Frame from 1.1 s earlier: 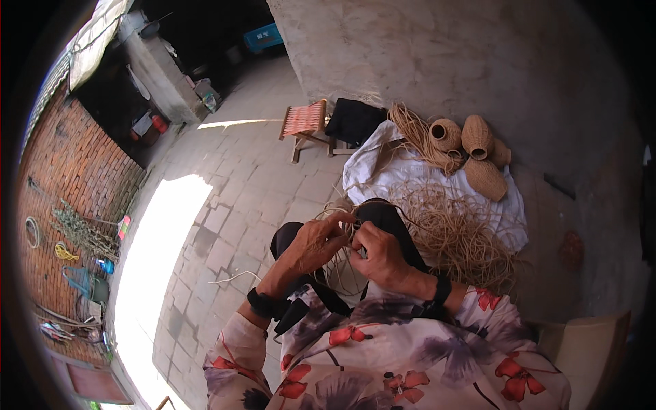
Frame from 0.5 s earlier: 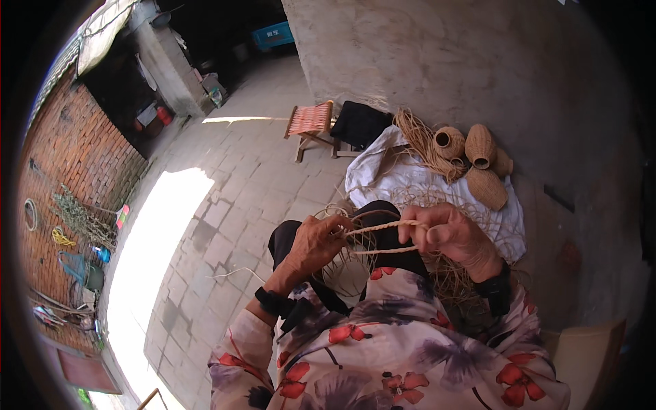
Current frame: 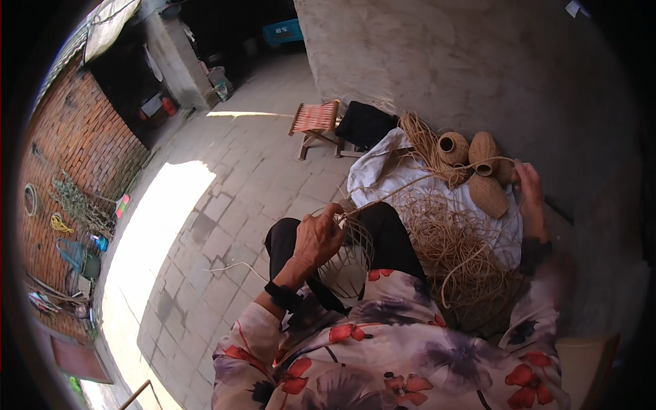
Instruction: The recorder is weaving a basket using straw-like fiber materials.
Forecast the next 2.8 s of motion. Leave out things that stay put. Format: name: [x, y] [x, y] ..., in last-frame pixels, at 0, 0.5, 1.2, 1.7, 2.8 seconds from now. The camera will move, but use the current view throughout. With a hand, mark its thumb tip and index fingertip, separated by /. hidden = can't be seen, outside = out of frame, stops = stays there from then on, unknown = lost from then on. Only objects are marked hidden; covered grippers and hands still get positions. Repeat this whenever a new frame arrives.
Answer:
long straw weaving strand: [430, 175] [357, 217] [376, 236] [409, 251] [401, 205]
left hand: [338, 227]/[339, 213] [338, 232]/[335, 207] [346, 234]/[342, 229] stops
right hand: [521, 160]/[518, 170] [372, 219]/[371, 211] [378, 258]/[387, 258] [500, 215]/[498, 221] [359, 214]/[355, 214]

